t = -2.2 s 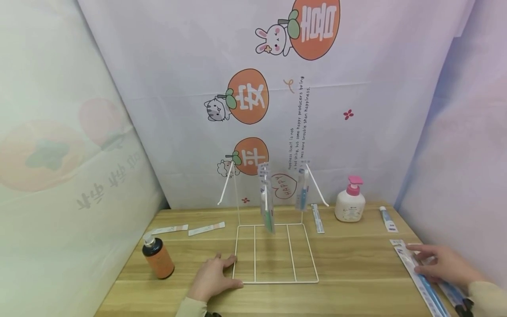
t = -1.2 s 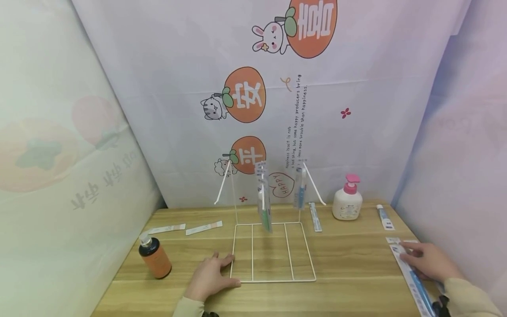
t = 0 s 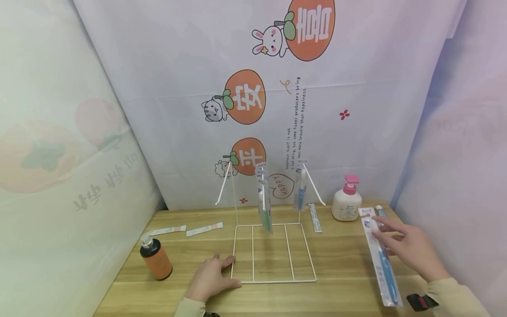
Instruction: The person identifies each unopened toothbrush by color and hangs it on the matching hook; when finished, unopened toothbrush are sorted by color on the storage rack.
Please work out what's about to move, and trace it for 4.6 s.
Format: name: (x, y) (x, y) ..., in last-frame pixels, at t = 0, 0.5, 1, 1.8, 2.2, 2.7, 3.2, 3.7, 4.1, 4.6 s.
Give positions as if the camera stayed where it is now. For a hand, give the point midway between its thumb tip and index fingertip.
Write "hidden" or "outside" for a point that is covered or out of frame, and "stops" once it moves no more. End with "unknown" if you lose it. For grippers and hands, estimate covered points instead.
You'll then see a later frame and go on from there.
packaged blue toothbrush: (379, 256) (357, 247) (333, 247) (316, 217) (307, 204) (305, 198) (305, 197) stops
right hand: (378, 225) (361, 217) (337, 223) (321, 200) (315, 189) (313, 183) (314, 182) (317, 184) (332, 191) (363, 207)

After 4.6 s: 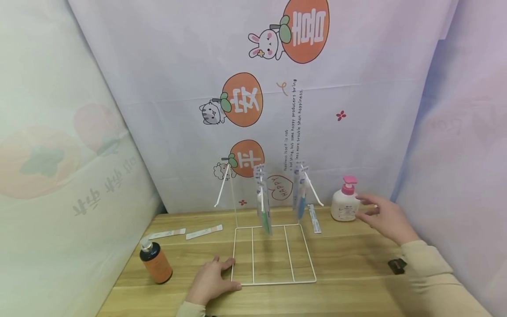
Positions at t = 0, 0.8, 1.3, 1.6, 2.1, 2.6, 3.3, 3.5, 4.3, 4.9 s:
packaged blue toothbrush: (435, 275) (435, 275) (435, 275) (433, 273) (432, 270) (432, 268) (408, 262) (389, 250) (336, 245) (319, 235)
right hand: (361, 207) (426, 242) (423, 252) (418, 249) (423, 249) (427, 247) (403, 231) (386, 221) (342, 221) (323, 215)

